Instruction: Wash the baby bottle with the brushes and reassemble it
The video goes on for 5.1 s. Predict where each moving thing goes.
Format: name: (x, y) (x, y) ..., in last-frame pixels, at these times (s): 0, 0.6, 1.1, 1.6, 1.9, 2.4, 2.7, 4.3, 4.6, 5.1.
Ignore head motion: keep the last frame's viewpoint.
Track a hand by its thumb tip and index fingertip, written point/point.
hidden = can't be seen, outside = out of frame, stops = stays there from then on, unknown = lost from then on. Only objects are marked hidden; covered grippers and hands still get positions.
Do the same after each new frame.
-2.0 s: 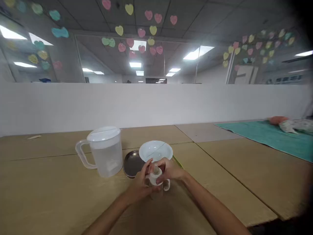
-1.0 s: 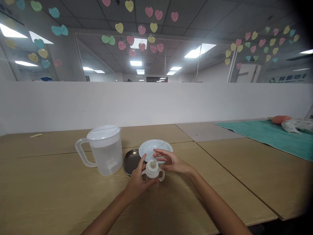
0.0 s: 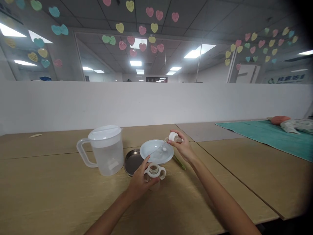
white screw collar ring: (173, 137) (161, 150) (162, 149) (155, 145) (156, 146) (153, 142) (150, 147) (153, 158) stops
clear silicone nipple: (179, 140) (173, 145) (169, 149) (159, 139) (163, 138) (170, 136) (166, 142) hidden hidden hidden
clear plastic pitcher with lid: (107, 151) (107, 151) (107, 151) (107, 151) (107, 151) (107, 151) (107, 151) hidden (114, 148) (127, 148)
left hand: (158, 178)/(149, 155) (157, 179)/(152, 158) (157, 177)/(150, 154) (159, 145)/(158, 135) (161, 149)/(158, 142) (158, 146)/(158, 139) (156, 151)/(153, 143) unknown
right hand: (169, 141)/(171, 132) (162, 155)/(158, 147) (161, 153)/(162, 145) (154, 138)/(157, 138) (156, 140)/(161, 148) (169, 127)/(172, 139) (164, 143)/(165, 143) (191, 152)/(188, 152) (189, 153)/(186, 153) (189, 154)/(186, 154)

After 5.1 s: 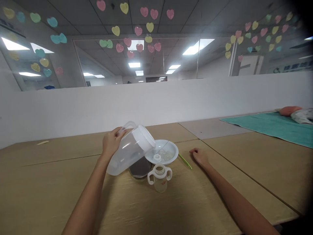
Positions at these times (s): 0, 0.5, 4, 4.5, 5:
clear plastic pitcher with lid: (130, 150) (126, 148) (111, 157) stops
yellow sponge brush with green handle: (183, 159) (183, 159) hidden (187, 146) (187, 147)
left hand: (125, 131)/(124, 128) (120, 130)/(119, 129) (163, 146)/(163, 144) (164, 154)/(169, 153) (166, 155)/(170, 157)

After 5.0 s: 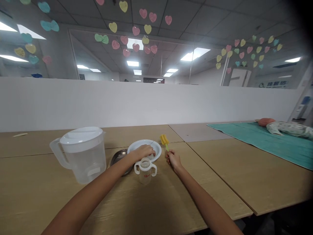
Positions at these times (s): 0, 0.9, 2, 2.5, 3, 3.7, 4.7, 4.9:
yellow sponge brush with green handle: (167, 148) (167, 144) (159, 143) (156, 145) (155, 146) (158, 144) (159, 146) (157, 148)
bottle straw with white weight: hidden (149, 149) (147, 135) (146, 136) (141, 134) (122, 156) (123, 164) (124, 166)
clear bottle cap: hidden hidden hidden hidden hidden (147, 153) (142, 146) (139, 139)
left hand: (149, 155)/(154, 157) (153, 148)/(152, 146) (148, 129)/(142, 130) (147, 129)/(141, 129) (142, 127)/(136, 124) (125, 153)/(121, 152) (146, 151)/(142, 139) (143, 142)/(140, 136)
right hand: (166, 151)/(166, 152) (167, 149)/(166, 148) (163, 150)/(160, 144) (160, 152)/(157, 145) (161, 153)/(157, 146) (162, 150)/(158, 145) (163, 151)/(160, 146) (162, 153)/(158, 148)

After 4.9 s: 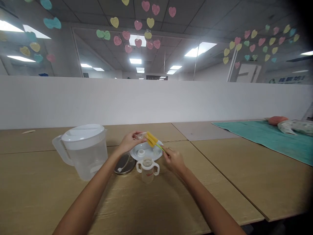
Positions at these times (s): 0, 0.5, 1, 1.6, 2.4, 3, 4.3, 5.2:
white screw collar ring: (141, 153) (141, 153) (141, 153) (141, 153) (141, 153) (141, 153) (141, 153) (146, 142)
clear silicone nipple: hidden hidden hidden hidden (153, 154) (142, 137) hidden hidden
clear bottle cap: (141, 137) (143, 143) (143, 142) (121, 146) (119, 157) stops
left hand: (146, 140)/(142, 134) (149, 148)/(149, 145) (145, 131)/(147, 144) (123, 142)/(127, 137) (153, 150)/(156, 149) (146, 142)/(144, 137) (128, 154)/(130, 151) (146, 141)/(147, 143)

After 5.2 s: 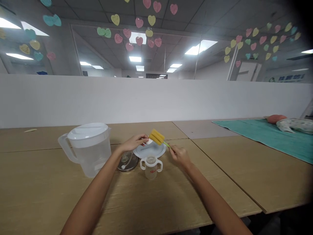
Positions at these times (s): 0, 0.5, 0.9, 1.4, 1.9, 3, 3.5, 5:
baby bottle with white handles: (151, 168) (151, 168) (151, 168) (151, 168) (151, 168) (151, 168) (151, 168) (141, 137)
white screw collar ring: (149, 140) (153, 133) (155, 135) (155, 135) (144, 132) (124, 158) stops
yellow sponge brush with green handle: (166, 144) (166, 144) (166, 145) (167, 145) (169, 141) hidden hidden (158, 110)
left hand: (149, 139)/(149, 141) (150, 132)/(152, 134) (154, 136)/(156, 129) (154, 137)/(157, 130) (147, 136)/(146, 126) (129, 158)/(126, 152) (129, 161)/(129, 155) (143, 135)/(143, 128)
right hand: (170, 148)/(167, 145) (171, 149)/(168, 145) (171, 149)/(168, 144) (170, 149)/(167, 145) (172, 146)/(170, 143) (172, 148)/(170, 145) (172, 148)/(170, 146) (160, 117)/(162, 117)

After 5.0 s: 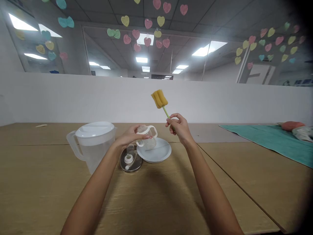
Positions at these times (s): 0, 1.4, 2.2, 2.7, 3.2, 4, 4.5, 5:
baby bottle with white handles: (147, 138) (151, 139) (145, 140) (167, 157) (166, 172) (162, 169) stops
yellow sponge brush with green handle: (165, 112) (161, 139) (187, 136) (172, 143) (177, 155) (176, 157) stops
left hand: (150, 137)/(149, 129) (153, 140)/(157, 133) (146, 136)/(149, 129) (173, 159)/(173, 136) (172, 175)/(171, 164) (138, 147)/(136, 148) (138, 154)/(138, 152) (137, 155)/(136, 152)
right hand: (168, 119)/(170, 118) (165, 142)/(162, 140) (189, 138)/(188, 133) (176, 151)/(177, 150) (176, 159)/(177, 157) (170, 141)/(172, 144) (169, 143)/(169, 142) (157, 136)/(155, 137)

